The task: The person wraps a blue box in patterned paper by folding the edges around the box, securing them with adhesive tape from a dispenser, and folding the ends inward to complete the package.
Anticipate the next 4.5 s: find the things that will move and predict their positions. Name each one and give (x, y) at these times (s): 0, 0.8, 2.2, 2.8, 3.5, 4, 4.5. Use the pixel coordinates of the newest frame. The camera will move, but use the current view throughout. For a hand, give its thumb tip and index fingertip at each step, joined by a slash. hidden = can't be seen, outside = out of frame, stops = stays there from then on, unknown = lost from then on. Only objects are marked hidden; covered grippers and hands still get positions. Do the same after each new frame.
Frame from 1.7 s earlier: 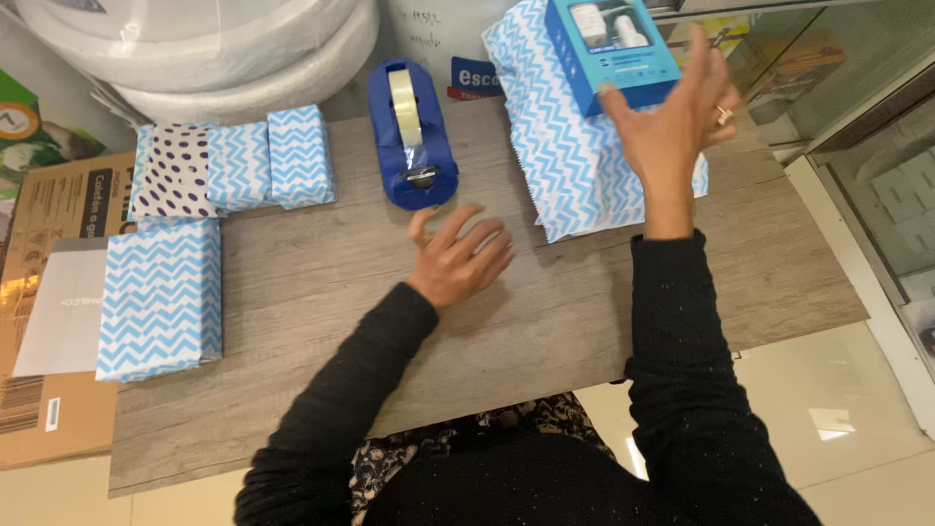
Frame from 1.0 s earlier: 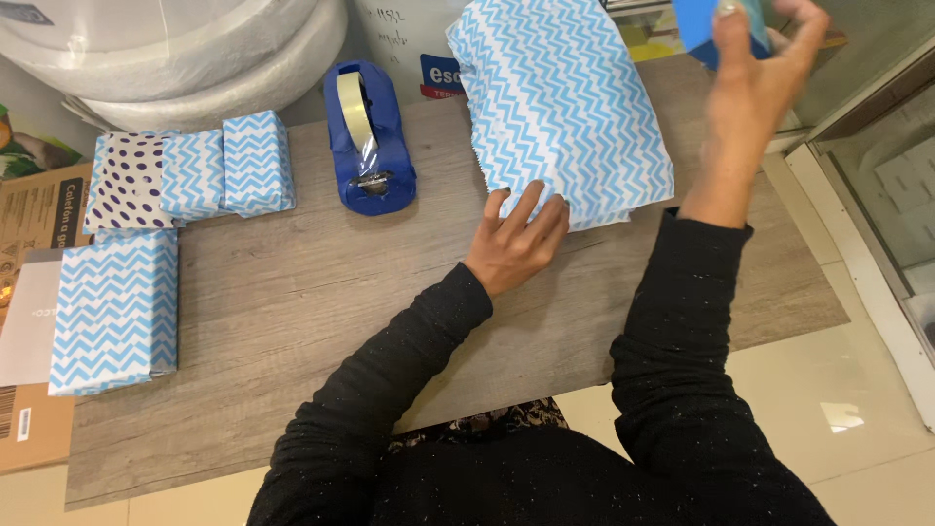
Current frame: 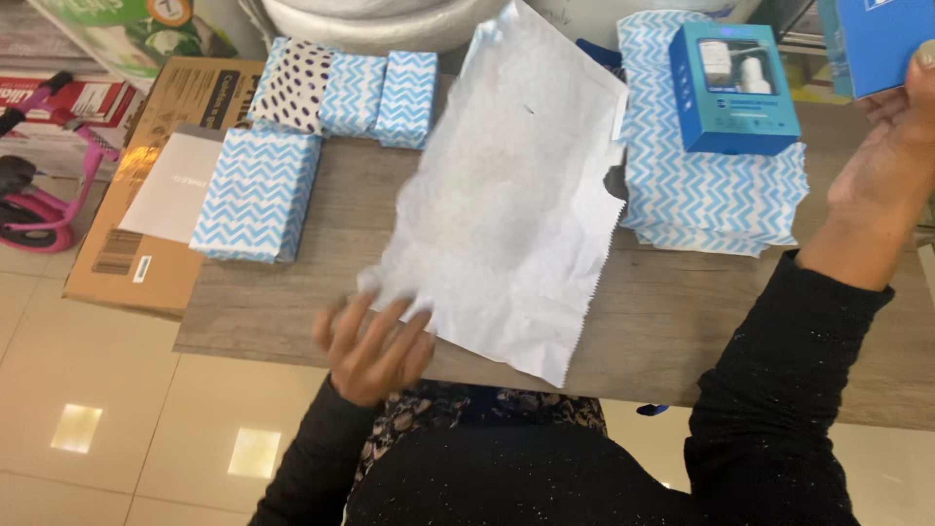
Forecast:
blue Inova charger box: (879, 41) (506, 254) (503, 310) (508, 304) (501, 291) stops
blue zigzag wrapping paper sheet: (504, 205) (499, 153) (491, 229) (494, 231) (481, 228) stops
left hand: (436, 332)/(426, 307) (448, 331)/(439, 292) (455, 366)/(425, 290) (454, 359)/(430, 292) (448, 373)/(411, 275) (445, 373)/(434, 297) (431, 341)/(432, 334)
right hand: (909, 70)/(913, 56) (571, 331)/(591, 252) (551, 376)/(560, 269) (546, 367)/(563, 282) (541, 385)/(555, 289) (550, 379)/(558, 299) (546, 376)/(553, 344)

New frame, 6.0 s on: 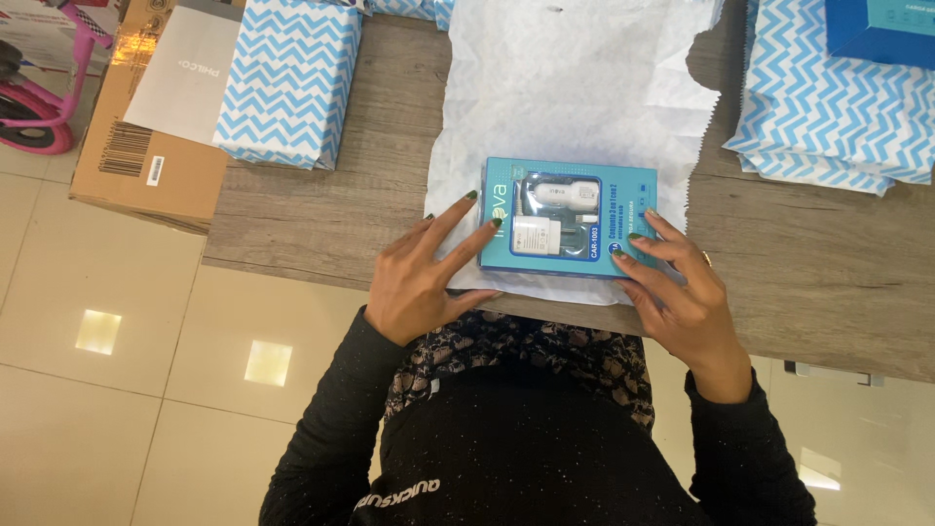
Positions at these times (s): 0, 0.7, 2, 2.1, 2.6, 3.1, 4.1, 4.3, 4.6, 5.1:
left hand: (499, 295)/(499, 226) (495, 288)/(468, 184) (485, 270)/(475, 277) (485, 272)/(476, 277) (485, 273)/(481, 275) (480, 261)/(472, 263) (481, 254)/(497, 235) (473, 256)/(503, 269) (513, 266)/(500, 260) (498, 259)/(416, 98)
right hand: (619, 273)/(613, 257) (616, 281)/(636, 239) (616, 289)/(628, 293) (618, 288)/(630, 292) (629, 277)/(630, 284) (637, 257)/(641, 260) (638, 252)/(629, 249) (651, 241)/(618, 262) (642, 249)/(617, 265) (625, 284)/(612, 270)

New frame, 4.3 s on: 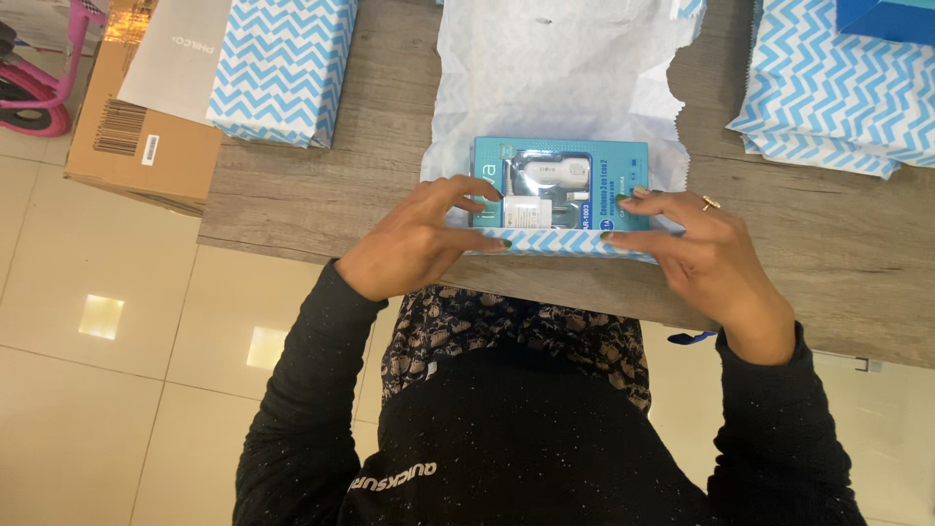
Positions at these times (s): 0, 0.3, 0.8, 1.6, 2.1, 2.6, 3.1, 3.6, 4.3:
blue Inova charger box: (560, 186) (559, 187) (559, 186) (559, 186) (564, 195) (564, 198) (559, 211) hidden hidden
blue zigzag wrapping paper sheet: (558, 111) (561, 100) (561, 93) (571, 89) (597, 106) (578, 121) (577, 181) (560, 224) (555, 223)
left hand: (470, 237)/(499, 250) (510, 248)/(497, 241) (495, 241)/(412, 74) (497, 232)/(417, 76) (495, 229)/(419, 76) (494, 233)/(412, 76) (496, 224)/(429, 61) (476, 239)/(485, 194) (483, 221)/(477, 221)
right hand: (650, 223)/(616, 244) (641, 231)/(615, 247) (623, 266)/(610, 252) (664, 103)/(674, 90) (647, 179)/(722, 179) (657, 186)/(662, 123) (690, 207)/(653, 176) (670, 190)/(634, 197) (649, 251)/(619, 241)

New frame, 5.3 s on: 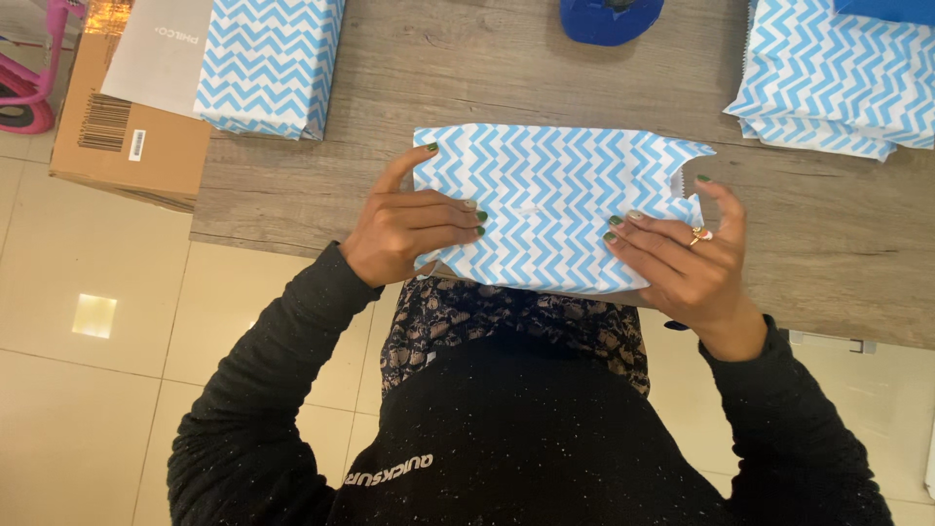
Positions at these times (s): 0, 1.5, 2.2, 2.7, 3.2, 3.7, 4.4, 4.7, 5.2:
blue zigzag wrapping paper sheet: (555, 206) (588, 198) (571, 190) (577, 187) (584, 181) (614, 178) (626, 174) (619, 168) (579, 143)
left hand: (473, 224)/(477, 243) (458, 131)/(495, 156) (475, 134)/(494, 155) (487, 217)/(488, 211) (482, 215)/(474, 215) (570, 195)/(609, 129) (561, 197)/(618, 138) (554, 193)/(602, 140) (537, 151)/(529, 82)
right hand: (627, 238)/(606, 239) (742, 144)/(716, 147) (640, 222)/(658, 170) (661, 178)/(643, 185) (646, 171)/(644, 179) (656, 170)/(664, 184) (830, 126)/(790, 96) (747, 131)/(806, 77) (670, 147)/(705, 106)

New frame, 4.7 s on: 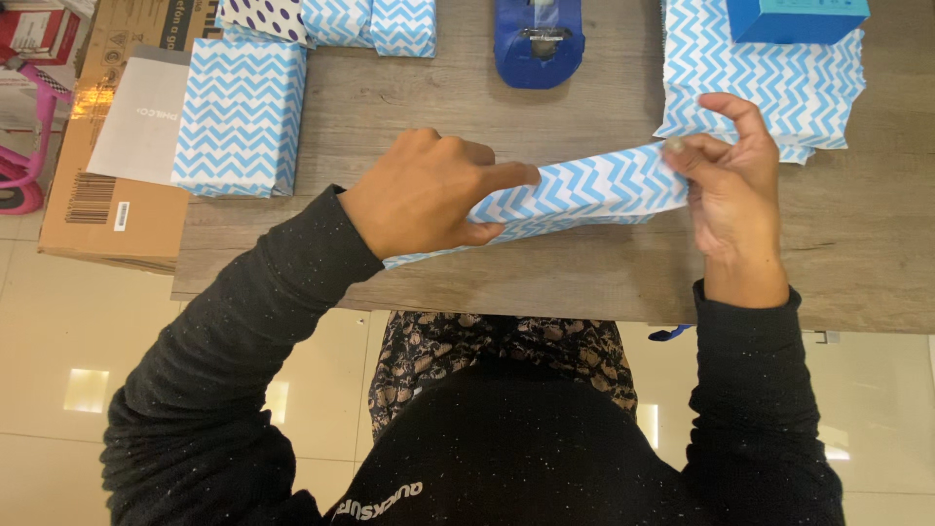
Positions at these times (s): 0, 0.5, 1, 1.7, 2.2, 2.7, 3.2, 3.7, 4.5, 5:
blue zigzag wrapping paper sheet: (555, 194) (513, 176) (488, 200) (483, 202) (505, 179) stops
dark blue tape dispenser: (538, 39) (538, 39) (538, 39) (541, 4) (584, 91) stops
piece of clear tape: hidden hidden hidden hidden hidden (626, 123) (637, 176) (633, 220) (616, 195) (630, 219)
left hand: (497, 221)/(531, 171) (478, 187)/(463, 129) (466, 216)/(444, 163) (457, 219)/(430, 170) (483, 201)/(453, 147) stops
right hand: (662, 151)/(703, 102) (595, 171)/(619, 134) (520, 182)/(513, 135) (579, 71)/(579, 42) (628, 179)/(632, 150) (642, 134)/(637, 147) (647, 177)/(643, 193) (647, 191)/(638, 216) (611, 170)/(627, 206) (622, 201)/(641, 217)

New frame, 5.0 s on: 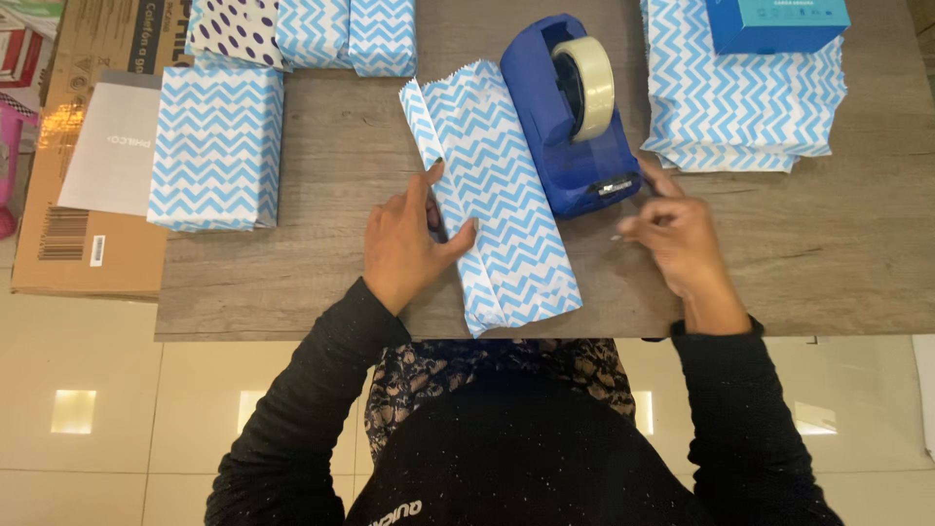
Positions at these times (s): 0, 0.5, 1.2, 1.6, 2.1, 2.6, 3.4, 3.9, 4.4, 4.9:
piece of clear tape: (619, 237) (566, 214) (476, 176) (480, 201) (470, 195) (465, 202) (467, 212) (460, 181) (434, 175) (434, 147)
left hand: (473, 227)/(439, 169) (471, 225)/(433, 169) (475, 222)/(474, 168) (476, 222)/(484, 174) (475, 225)/(486, 183) (472, 221)/(481, 191) (473, 221)/(485, 200) (474, 230)/(430, 177) (473, 230)/(397, 140) (474, 228)/(402, 137)
right hand: (611, 218)/(631, 234) (574, 187)/(673, 115) (459, 197)/(476, 191) (452, 220)/(507, 102) (460, 195)/(458, 197) (449, 210)/(456, 194) (442, 206)/(471, 207) (453, 182)/(454, 168) (419, 168)/(429, 157) (437, 142)/(438, 121)

